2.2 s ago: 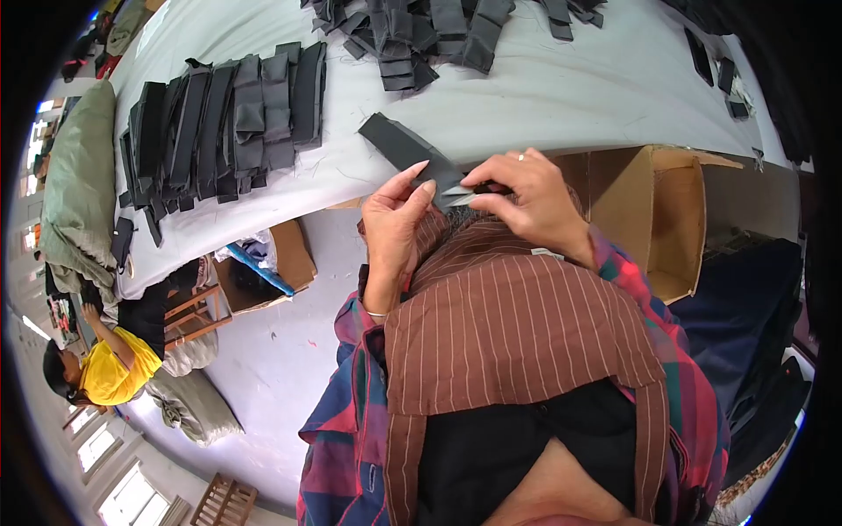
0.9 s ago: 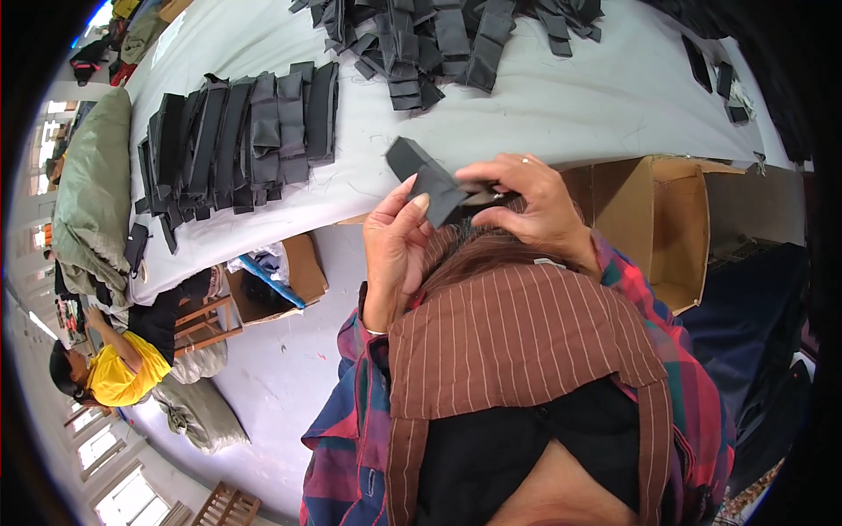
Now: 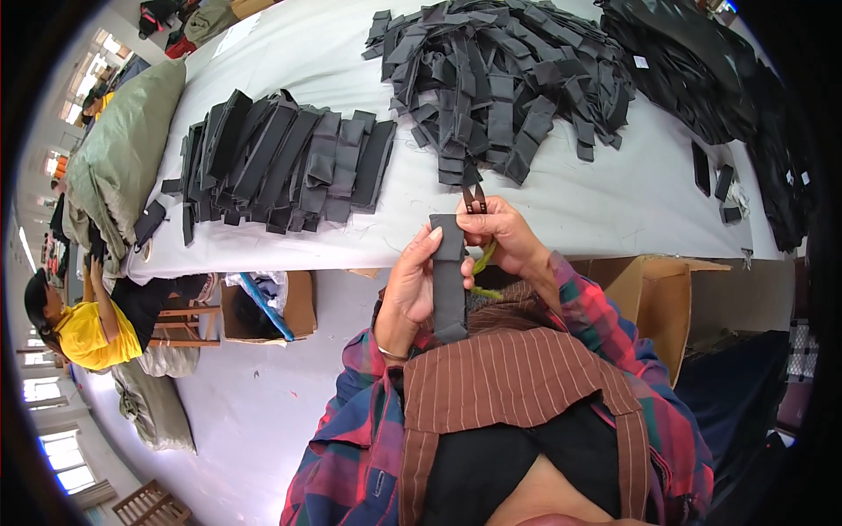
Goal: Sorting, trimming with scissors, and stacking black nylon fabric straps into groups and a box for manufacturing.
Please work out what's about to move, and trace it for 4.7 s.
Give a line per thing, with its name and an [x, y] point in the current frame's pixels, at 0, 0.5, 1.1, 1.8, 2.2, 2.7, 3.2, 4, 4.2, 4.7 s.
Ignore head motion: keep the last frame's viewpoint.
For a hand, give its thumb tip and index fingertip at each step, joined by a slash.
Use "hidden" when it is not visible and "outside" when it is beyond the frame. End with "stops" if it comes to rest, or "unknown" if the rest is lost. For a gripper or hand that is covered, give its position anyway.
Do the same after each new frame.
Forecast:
black nylon strap: [449, 270] [440, 276] [443, 281] stops
thread snips with neon yellow cord: [475, 205] [469, 216] [471, 225] [453, 232] [458, 231] [437, 229] [453, 216] [447, 234] [445, 233] [462, 225]
left hand: [435, 231]/[452, 223] [429, 240]/[435, 230] [433, 246]/[438, 234] [448, 254]/[436, 235] [436, 250]/[437, 234] [444, 261]/[442, 239] [431, 245]/[426, 223] [426, 240]/[420, 238] stops
right hand: [459, 217]/[462, 226] [471, 226]/[464, 208] [469, 230]/[464, 217] [456, 235]/[453, 228] [456, 235]/[453, 223] [437, 236]/[438, 230] [437, 225]/[439, 228] [454, 237]/[451, 229] [452, 236]/[449, 227] [452, 232]/[451, 221]

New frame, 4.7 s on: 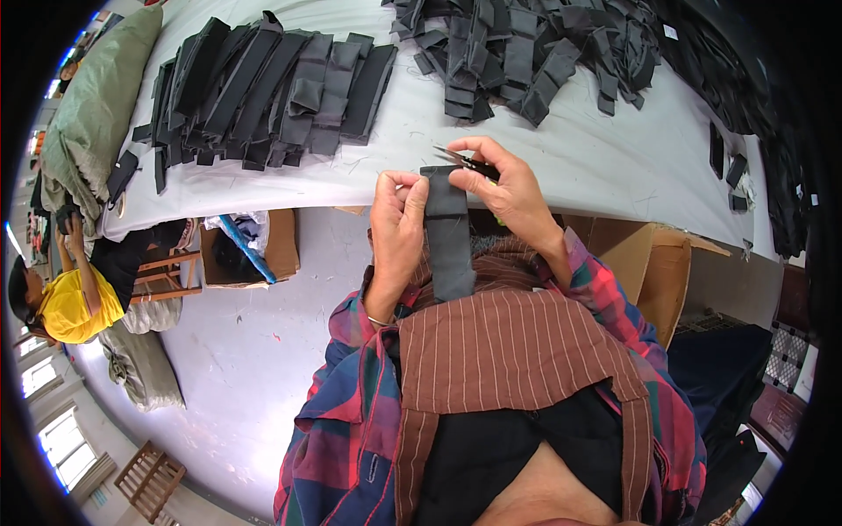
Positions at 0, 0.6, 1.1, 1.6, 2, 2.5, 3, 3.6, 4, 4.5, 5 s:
black nylon strap: [449, 231] [453, 230] [443, 228] [437, 225] [436, 230] [442, 236] [434, 233] [435, 232] [468, 215] [446, 223] [471, 175]
thread snips with neon yellow cord: [471, 163] [475, 162] [476, 196] [467, 140] [473, 170] [457, 215] [491, 193] [486, 204] [513, 156] [526, 203] [577, 212]
left hand: [424, 183]/[419, 181] [376, 197]/[391, 204] [435, 219]/[445, 177] [420, 162]/[432, 166] [418, 168]/[425, 175] [419, 169]/[428, 178] [408, 173]/[420, 180] [403, 174]/[416, 181] [447, 214]/[458, 193] [418, 234]/[425, 171] [440, 174]/[413, 154]
right hand: [459, 170]/[458, 158] [456, 174]/[455, 181] [462, 203]/[454, 162] [445, 154]/[442, 154] [456, 183]/[456, 165] [452, 223]/[452, 208] [485, 206]/[482, 192] [481, 209]/[481, 192] [485, 168]/[479, 162] [495, 227]/[503, 227] [526, 209]/[523, 189]

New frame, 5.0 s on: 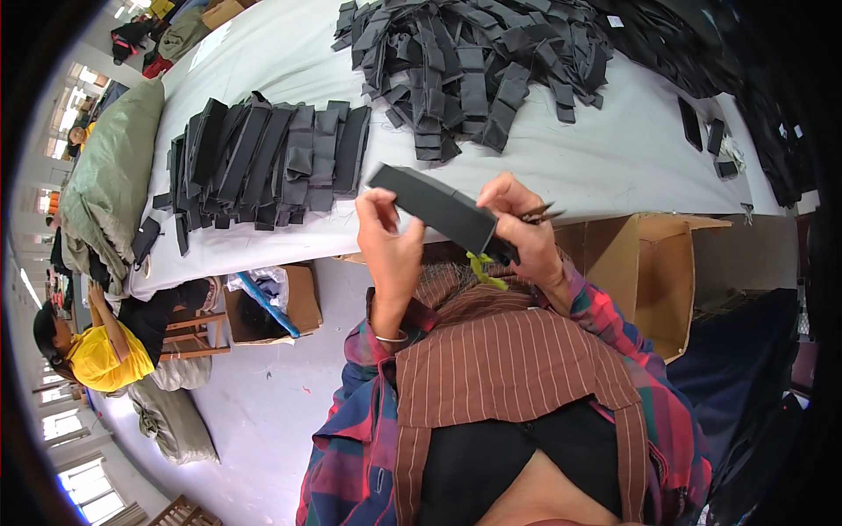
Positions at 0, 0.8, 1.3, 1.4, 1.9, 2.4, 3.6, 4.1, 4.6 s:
black nylon strap: [439, 206] [400, 197] [382, 202] [382, 203] [383, 208] [392, 212] [438, 256] stops
thread snips with neon yellow cord: [535, 216] [487, 229] [466, 214] [463, 215] [438, 215] [428, 212] [441, 182] [450, 195] [472, 224]
left hand: [418, 211]/[392, 198] [394, 201]/[391, 190] [404, 210]/[379, 188] [407, 212]/[380, 189] [415, 226]/[379, 192] [425, 229]/[392, 197] [433, 230]/[412, 189] [430, 238]/[425, 198] [426, 246]/[421, 225]
right hand: [490, 225]/[480, 208] [468, 239]/[460, 222] [457, 217]/[457, 208] [454, 217]/[456, 210] [447, 222]/[444, 210] [443, 223]/[445, 218] [445, 185]/[442, 175] [455, 196]/[451, 189] [471, 225]/[463, 219]

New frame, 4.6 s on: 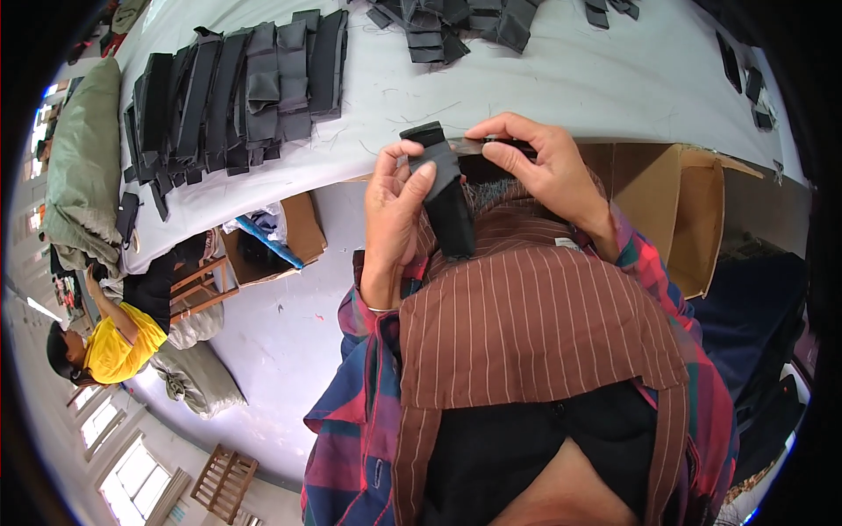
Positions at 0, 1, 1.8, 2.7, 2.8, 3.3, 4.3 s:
black nylon strap: [443, 189] [461, 211] [458, 208] [437, 203] [438, 203] [436, 192] [432, 182]
thread snips with neon yellow cord: [489, 145] [468, 186] [462, 190] [487, 190] [488, 190] [484, 173] [489, 171]
left hand: [430, 173]/[423, 145] [450, 226]/[455, 162] [452, 223]/[448, 157] [433, 227]/[427, 160] [433, 227]/[428, 160] [432, 219]/[427, 149] [431, 213]/[422, 137]
right hand: [488, 146]/[476, 138] [478, 185]/[470, 180] [471, 191]/[471, 183] [492, 191]/[488, 182] [491, 191]/[488, 182] [487, 173]/[477, 172] [497, 172]/[491, 163]

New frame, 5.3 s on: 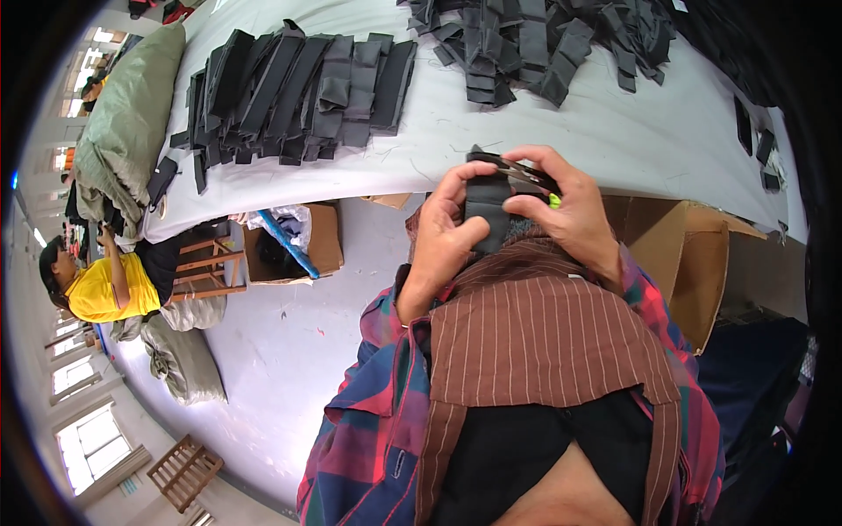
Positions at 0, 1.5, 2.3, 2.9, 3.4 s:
black nylon strap: [488, 200] [466, 172] [592, 199] [593, 237] [589, 252]
thread snips with neon yellow cord: [521, 174] [613, 145] [638, 210] [588, 276] [597, 297]
black waist bag: hidden [664, 292] [664, 292] [664, 292] [599, 267]
left hand: [481, 225]/[485, 165] [484, 152]/[478, 124] [595, 199]/[589, 189] [590, 248]/[580, 233] [591, 271]/[582, 252]
right hand: [516, 188]/[512, 168] [603, 160]/[616, 149] [638, 218]/[637, 202] [696, 246]/[691, 236] [594, 285]/[599, 287]

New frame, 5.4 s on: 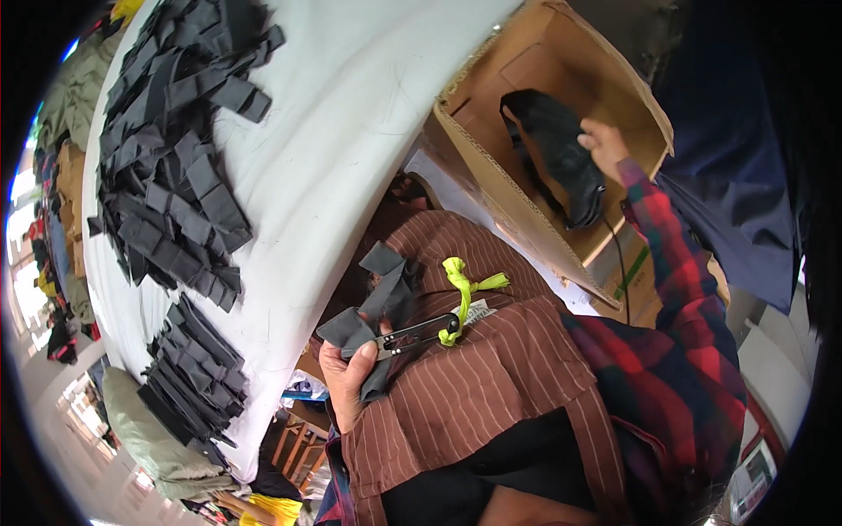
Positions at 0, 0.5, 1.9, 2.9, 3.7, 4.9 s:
black nylon strap: [376, 316] [296, 354] [276, 361] [269, 364] [285, 363] [279, 377]
thread snips with neon yellow cord: [414, 334] [315, 329] [285, 357] [253, 329] [257, 363] [266, 363]
left hand: [373, 347]/[362, 316] [299, 355]/[289, 335] [273, 363]/[266, 346] [259, 379]/[257, 350] [266, 367]/[282, 366] [259, 379]/[274, 369]
right hand: [580, 137]/[582, 132] [460, 162]/[454, 157] [289, 346]/[271, 356] [252, 352]/[259, 345] [262, 352]/[242, 360] [277, 344]/[256, 363]

